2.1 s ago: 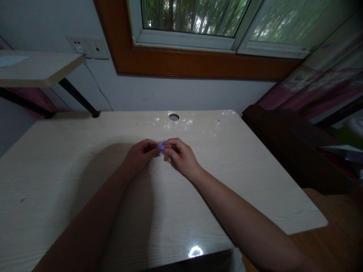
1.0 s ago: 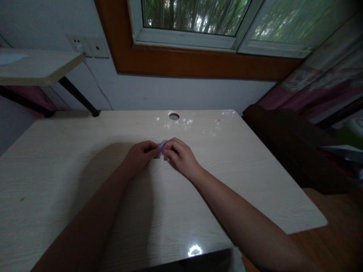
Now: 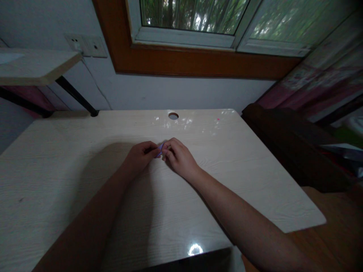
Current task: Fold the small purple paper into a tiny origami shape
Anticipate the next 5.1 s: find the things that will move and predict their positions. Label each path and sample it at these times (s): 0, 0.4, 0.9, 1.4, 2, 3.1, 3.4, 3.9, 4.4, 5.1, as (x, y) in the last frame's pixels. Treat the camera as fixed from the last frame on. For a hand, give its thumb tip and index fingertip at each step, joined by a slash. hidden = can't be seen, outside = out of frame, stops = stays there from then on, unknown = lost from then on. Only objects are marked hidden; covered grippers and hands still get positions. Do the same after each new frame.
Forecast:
right hand: (166, 150)/(164, 153) (166, 150)/(165, 152) (165, 150)/(165, 150) (165, 148)/(166, 147) (163, 149)/(162, 146) (165, 147)/(167, 145) (164, 147)/(167, 145) (164, 149)/(165, 146) (164, 151)/(162, 152) (165, 150)/(163, 153)

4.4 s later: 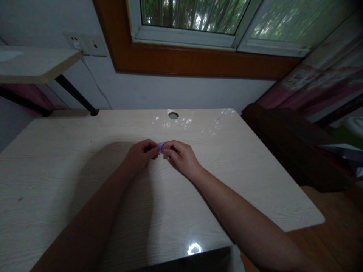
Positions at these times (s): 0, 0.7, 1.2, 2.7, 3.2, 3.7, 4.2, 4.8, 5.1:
right hand: (164, 150)/(162, 151) (165, 149)/(163, 152) (166, 150)/(164, 152) (165, 146)/(166, 149) (166, 144)/(168, 139) (165, 148)/(169, 134) stops

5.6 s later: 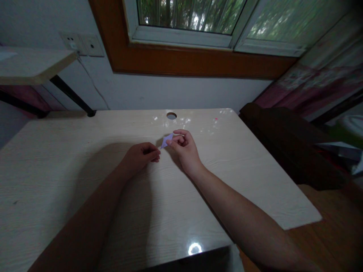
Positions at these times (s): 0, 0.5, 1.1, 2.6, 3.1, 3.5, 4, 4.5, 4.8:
small purple origami paper: (166, 141) (163, 143) (162, 143) (167, 139) (161, 144) stops
right hand: (168, 142)/(176, 133) (165, 145)/(171, 136) (162, 147)/(167, 135) (171, 140)/(177, 132) (164, 144)/(168, 136) (162, 147)/(167, 134) (166, 144)/(172, 133) (164, 144)/(168, 133) (167, 142)/(172, 133)

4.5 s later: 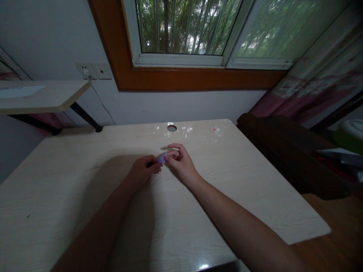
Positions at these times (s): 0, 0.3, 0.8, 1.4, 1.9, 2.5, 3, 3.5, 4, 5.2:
left hand: (162, 165)/(158, 168) (162, 165)/(159, 169) (160, 162)/(158, 165) (158, 161)/(157, 165) (157, 160)/(155, 164) (159, 161)/(158, 162) (157, 160)/(156, 163) (156, 158)/(155, 162) (157, 160)/(157, 163) (158, 162)/(158, 167)
right hand: (165, 158)/(169, 147) (168, 156)/(172, 147) (171, 154)/(175, 146) (164, 160)/(167, 147) (166, 158)/(169, 148) (167, 157)/(169, 150) (164, 160)/(163, 153) (164, 159)/(163, 155) (163, 159)/(161, 156) (162, 163)/(161, 163)

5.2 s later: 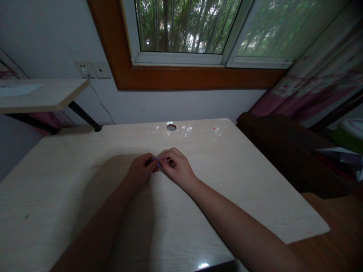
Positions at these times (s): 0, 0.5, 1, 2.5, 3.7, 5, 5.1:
left hand: (158, 162)/(157, 167) (158, 162)/(158, 166) (157, 162)/(157, 161) (157, 162)/(157, 160) (157, 159)/(155, 159) (159, 160)/(160, 163) (159, 159)/(159, 161)

